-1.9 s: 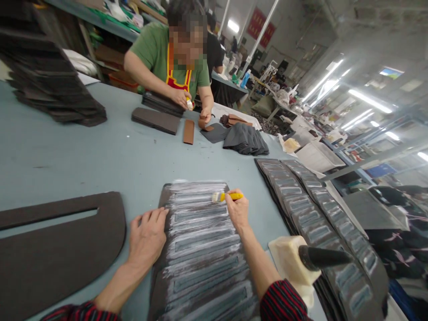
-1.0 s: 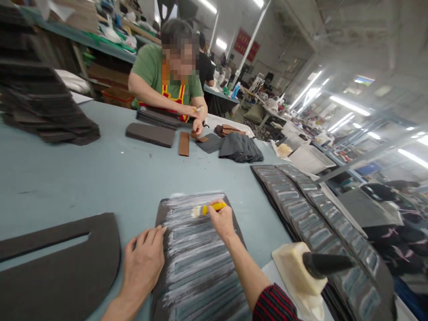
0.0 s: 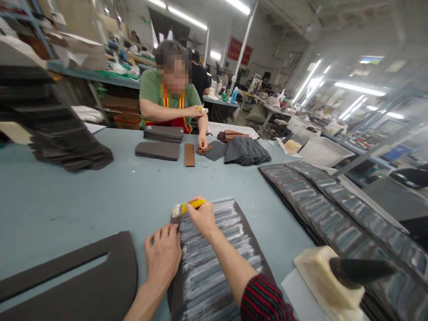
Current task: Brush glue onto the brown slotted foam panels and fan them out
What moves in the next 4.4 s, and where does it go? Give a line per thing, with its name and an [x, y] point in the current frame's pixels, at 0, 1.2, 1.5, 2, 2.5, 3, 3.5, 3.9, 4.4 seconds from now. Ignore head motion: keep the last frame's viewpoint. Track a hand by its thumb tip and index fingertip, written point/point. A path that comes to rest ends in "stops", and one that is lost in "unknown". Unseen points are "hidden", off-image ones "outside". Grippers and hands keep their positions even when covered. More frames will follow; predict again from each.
yellow-handled glue brush: [188, 208] [243, 217] [221, 241] [252, 234] [206, 253] [201, 269] [261, 240] [226, 269] [260, 266]
left hand: [179, 234]/[180, 224] [171, 240]/[175, 231] [173, 267]/[182, 254] [173, 270]/[183, 254] [178, 288]/[185, 274] [178, 290]/[183, 277] [180, 289]/[185, 275] [178, 290]/[183, 275] [180, 312]/[188, 294]
right hand: [194, 204]/[193, 204] [244, 216]/[242, 216] [225, 238]/[224, 238] [257, 231]/[255, 233] [211, 250]/[210, 250] [208, 263]/[205, 267] [267, 238]/[264, 239] [235, 265]/[231, 267] [261, 266]/[257, 266]

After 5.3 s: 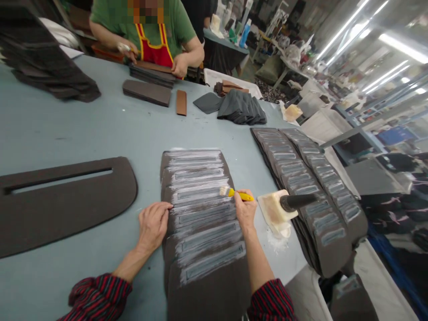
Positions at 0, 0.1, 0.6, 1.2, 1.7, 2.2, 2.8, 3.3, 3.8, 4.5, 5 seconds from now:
yellow-handled glue brush: [235, 193] [218, 202] [242, 201] [201, 224] [201, 236] [251, 224] [261, 242] [255, 219] [250, 203] [252, 207] [213, 198]
fanned batch of brown slotted foam panels: [207, 251] [207, 251] [207, 251] [207, 251] [207, 251] [207, 251] [207, 251] [207, 251] [214, 264] [216, 259] [206, 216]
left hand: [167, 214]/[172, 209] [166, 217]/[171, 212] [169, 228]/[176, 218] [171, 244]/[177, 233] [163, 257]/[173, 246] [166, 262]/[175, 250] [179, 298]/[184, 282] [168, 243]/[156, 232] [175, 230]/[161, 222] [179, 267]/[182, 241] [178, 265]/[178, 237]
right hand: [238, 195]/[237, 195] [221, 200]/[219, 201] [240, 200]/[240, 200] [207, 225]/[204, 225] [203, 236]/[201, 236] [252, 225]/[250, 225] [261, 242]/[259, 243] [253, 227]/[246, 222] [238, 215]/[240, 208] [238, 215]/[241, 211] unknown

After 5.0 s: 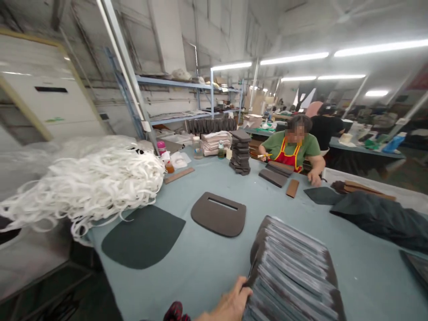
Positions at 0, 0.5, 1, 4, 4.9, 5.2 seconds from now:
yellow-handled glue brush: [304, 284] [259, 224] [221, 165] [214, 206] [193, 203] [193, 215]
fanned batch of brown slotted foam panels: [288, 303] [221, 225] [193, 173] stops
fanned batch of brown slotted foam panels: [296, 245] [296, 245] [296, 245] [187, 206] [175, 195] [172, 197]
left hand: outside/[253, 294] [191, 220]/[202, 207] [182, 164]/[189, 158] [170, 195]/[171, 190] [159, 189]/[160, 181] [157, 216]/[160, 210]

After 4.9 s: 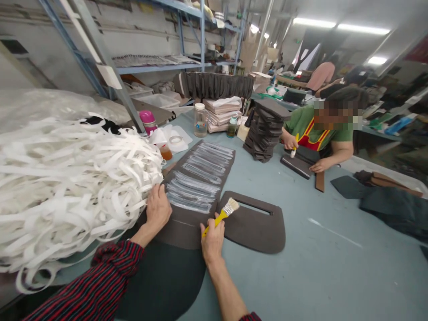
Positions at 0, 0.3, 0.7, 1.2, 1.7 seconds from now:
yellow-handled glue brush: [221, 218] [227, 237] [215, 255] [240, 294] [230, 255]
dark green rounded panel: [164, 281] [164, 281] [148, 283] [183, 320] [155, 296]
left hand: [165, 199]/[163, 186] [173, 246]/[174, 233] [165, 309]/[163, 281] [150, 300]/[146, 288] [123, 264]/[104, 263]
right hand: [206, 224]/[207, 224] [211, 245]/[212, 245] [205, 268]/[200, 267] [225, 310]/[221, 308] [212, 267]/[213, 267]

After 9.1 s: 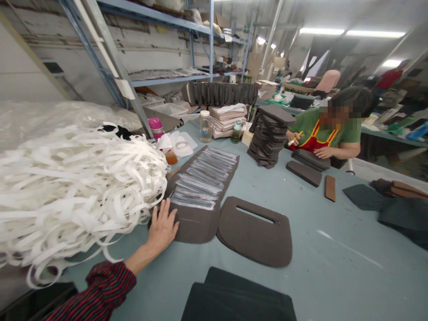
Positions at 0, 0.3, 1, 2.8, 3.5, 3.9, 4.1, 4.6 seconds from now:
dark green rounded panel: [231, 306] [231, 306] [231, 306] hidden outside outside outside outside
dark green rounded panel: [247, 285] [247, 285] [245, 297] outside outside outside outside outside
left hand: [176, 221]/[177, 210] [175, 234]/[180, 221] [188, 234]/[183, 233] unknown

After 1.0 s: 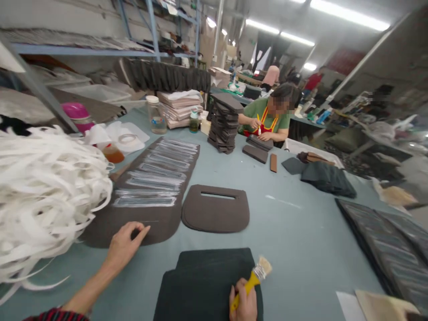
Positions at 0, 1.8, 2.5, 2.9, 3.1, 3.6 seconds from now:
yellow-handled glue brush: [251, 283] outside [344, 276] [361, 276] [338, 305] outside
dark green rounded panel: [197, 299] hidden outside outside outside outside
dark green rounded panel: [214, 261] [231, 299] [235, 306] outside outside outside
dark green rounded panel: hidden outside [296, 295] [309, 263] [313, 267] [313, 267]
right hand: [236, 285]/[234, 283] outside [333, 285]/[327, 278] [330, 273]/[333, 273] [314, 312]/[315, 310] outside

